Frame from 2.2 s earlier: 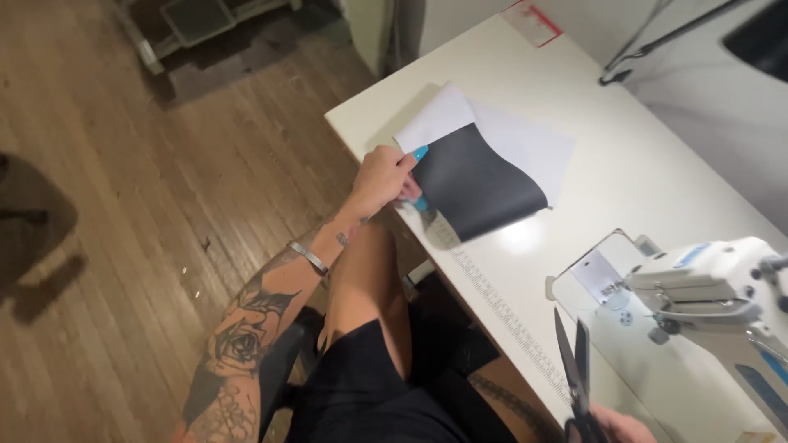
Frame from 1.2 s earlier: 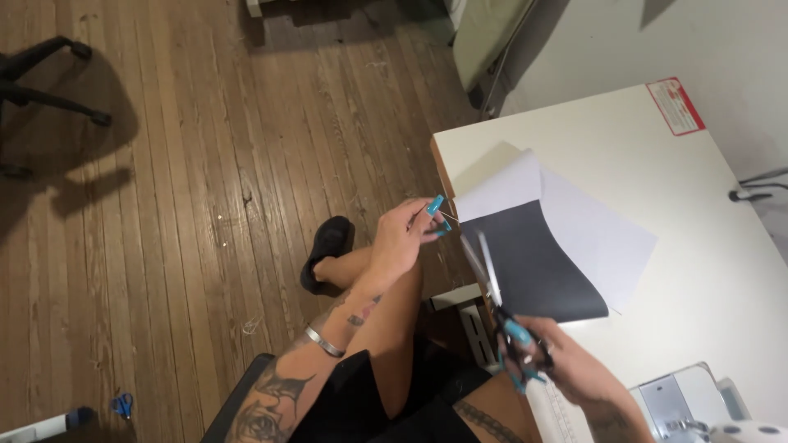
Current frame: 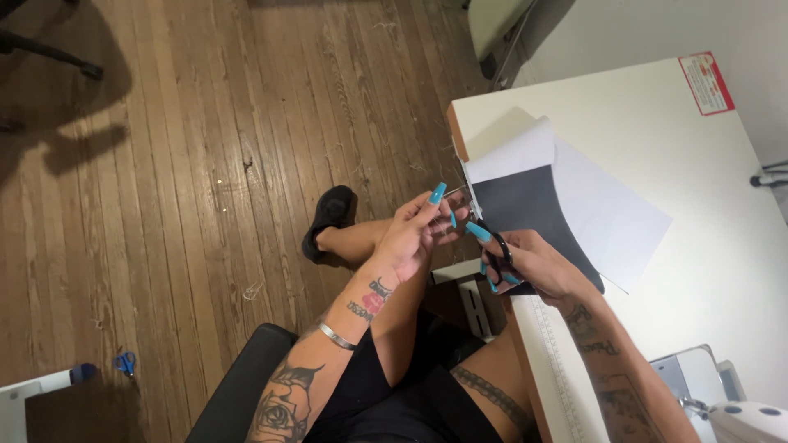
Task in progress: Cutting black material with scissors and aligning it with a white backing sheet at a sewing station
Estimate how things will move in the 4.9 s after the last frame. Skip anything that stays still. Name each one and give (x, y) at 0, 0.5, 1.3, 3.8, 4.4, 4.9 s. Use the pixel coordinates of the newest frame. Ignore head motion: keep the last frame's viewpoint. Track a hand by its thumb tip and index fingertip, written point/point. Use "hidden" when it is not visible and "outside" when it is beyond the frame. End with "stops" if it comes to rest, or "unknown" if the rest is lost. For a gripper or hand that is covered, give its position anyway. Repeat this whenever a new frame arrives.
black-handled scissors: (478, 219) (485, 229) (656, 404) hidden hidden hidden
sewn black and white fabric panel: (550, 207) (550, 207) (387, 106) outside outside outside
left hand: (439, 194)/(447, 212) (358, 179)/(349, 187) (268, 133)/(224, 96) outside outside outside
right hand: (474, 232)/(486, 266) (478, 244)/(493, 268) (623, 412)/(628, 439) (118, 341)/(94, 333) outside outside

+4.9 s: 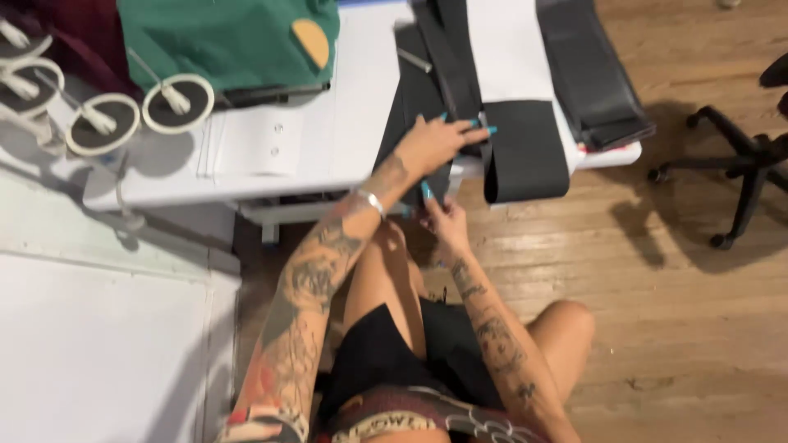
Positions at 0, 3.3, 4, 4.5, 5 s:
small black material piece: (409, 117) outside outside outside outside
left hand: (457, 143)/(492, 130) outside outside outside outside
right hand: (425, 191)/(428, 198) outside outside outside outside

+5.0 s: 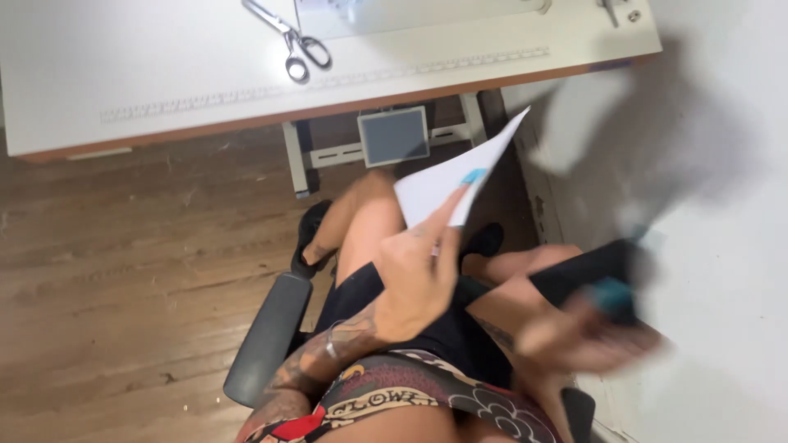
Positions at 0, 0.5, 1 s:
small black material piece: (585, 277) (465, 213) (379, 221)
small white backing sheet: (456, 182) (384, 189) (314, 220)
left hand: (450, 226)/(459, 196) (404, 249)/(420, 220) (306, 220)/(296, 252)
right hand: (598, 282)/(613, 300) (449, 227)/(454, 195) (417, 214)/(413, 191)

